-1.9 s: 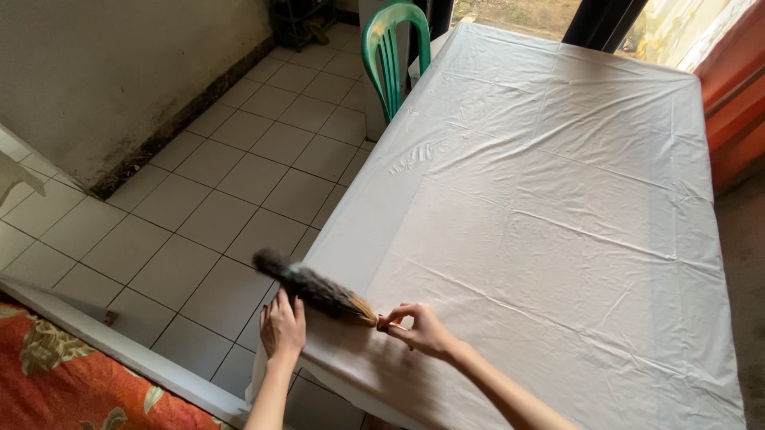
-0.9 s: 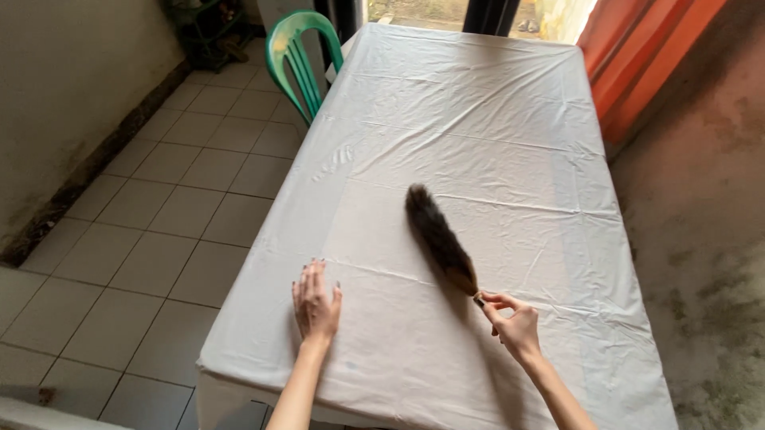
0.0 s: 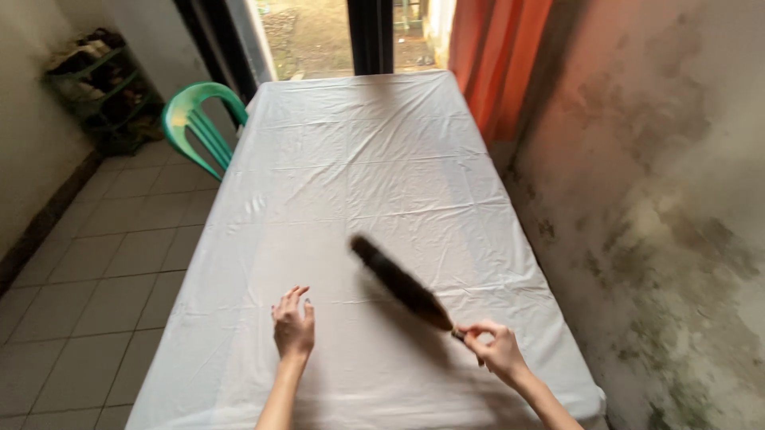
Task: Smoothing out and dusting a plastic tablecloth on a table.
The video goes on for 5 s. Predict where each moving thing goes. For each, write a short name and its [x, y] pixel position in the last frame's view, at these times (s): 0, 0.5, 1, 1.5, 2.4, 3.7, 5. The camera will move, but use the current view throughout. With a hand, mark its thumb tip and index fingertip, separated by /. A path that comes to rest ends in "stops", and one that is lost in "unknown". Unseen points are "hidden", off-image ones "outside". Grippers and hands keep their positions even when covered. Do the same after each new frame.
dark feather duster: [403, 284] [420, 341] [454, 328] [460, 342] [581, 318] [410, 216] [466, 163]
left hand: [306, 303]/[304, 288] [390, 306]/[386, 285] [389, 303]/[388, 284] [420, 321]/[409, 293] [428, 332]/[414, 301] [387, 265]/[369, 241] [382, 209]/[369, 190]
right hand: [462, 340]/[456, 335] [489, 390]/[481, 382] [545, 387]/[535, 382] [542, 413]/[532, 404] [616, 398]/[614, 390] [445, 258]/[444, 252] [478, 205]/[483, 201]

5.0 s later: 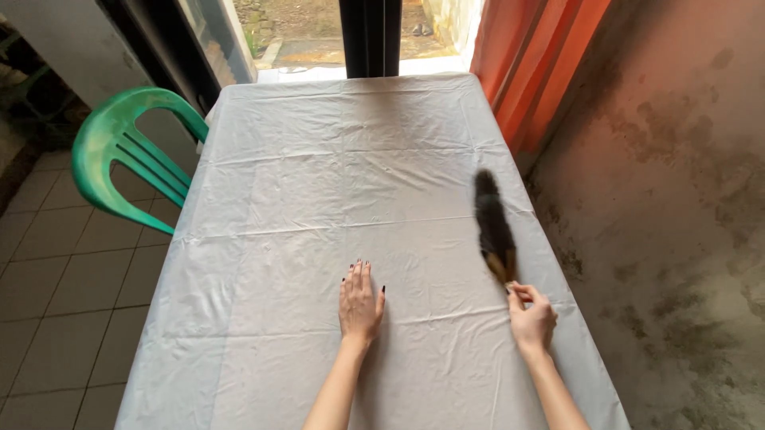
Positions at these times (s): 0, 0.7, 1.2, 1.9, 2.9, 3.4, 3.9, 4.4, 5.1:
dark feather duster: [494, 229] [393, 190] [460, 154] [443, 137] [466, 131] [422, 181] [514, 206] [353, 263] [220, 301]
left hand: [382, 292]/[365, 265] [376, 289]/[356, 263] [386, 266]/[368, 240] [386, 251]/[371, 227] [388, 253]/[372, 225] [387, 255]/[371, 227] [349, 289]/[344, 261] [252, 348]/[233, 320] [178, 355]/[155, 328]
right hand: [512, 291]/[517, 284] [421, 235]/[422, 231] [460, 205]/[459, 197] [460, 180]/[461, 177] [475, 169]/[471, 165] [451, 241]/[449, 223] [518, 267]/[517, 253] [364, 345]/[365, 320] [265, 378]/[255, 355]

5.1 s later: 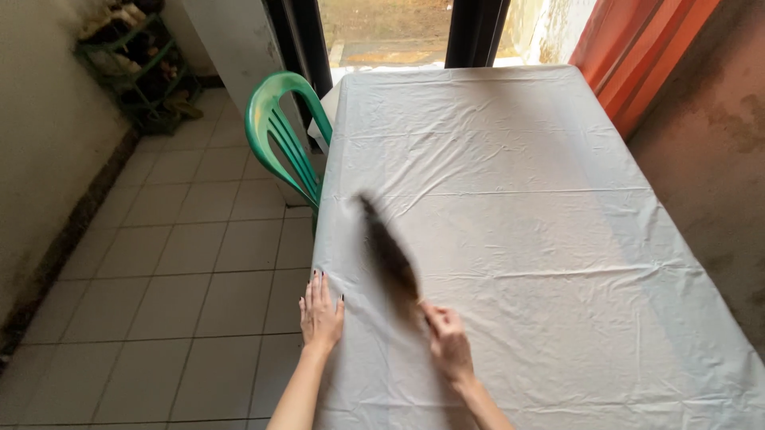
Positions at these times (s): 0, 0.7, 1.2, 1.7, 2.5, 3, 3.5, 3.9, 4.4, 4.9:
dark feather duster: [388, 253] [327, 227] [398, 218] [324, 177] [354, 130] [457, 129] [379, 79] [423, 76] [357, 62] [486, 79]
left hand: [339, 302]/[319, 277] [328, 299]/[319, 273] [318, 304]/[328, 272] [318, 252]/[323, 246] [337, 174]/[344, 162] [348, 146]/[355, 134] [355, 118]/[361, 97] [352, 101]/[354, 81] [356, 68]/[357, 55] [418, 81]/[427, 67]
right hand: [431, 323]/[423, 301] [345, 293]/[343, 275] [388, 274]/[395, 263] [338, 233]/[339, 220] [355, 180]/[356, 172] [427, 169]/[437, 164] [372, 125]/[378, 119] [406, 118]/[414, 113] [364, 103]/[364, 93] [452, 116]/[460, 108]

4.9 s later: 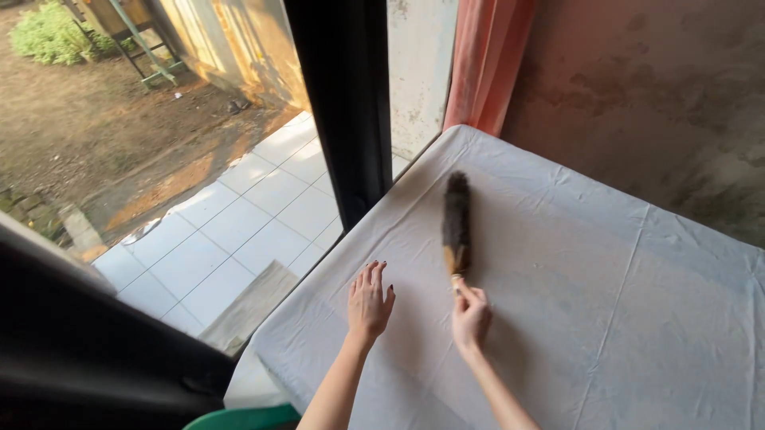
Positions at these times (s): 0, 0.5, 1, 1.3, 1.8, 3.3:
dark feather duster: [457, 226] [507, 193] [447, 166] [420, 195] [359, 287] outside
left hand: [388, 290]/[382, 265] [405, 261]/[396, 233] [404, 260]/[394, 232] [406, 260]/[397, 229] [347, 305]/[331, 276] outside
right hand: [461, 295]/[460, 279] [487, 255]/[490, 243] [450, 219]/[452, 210] [451, 255]/[451, 245] [402, 366]/[397, 348] outside

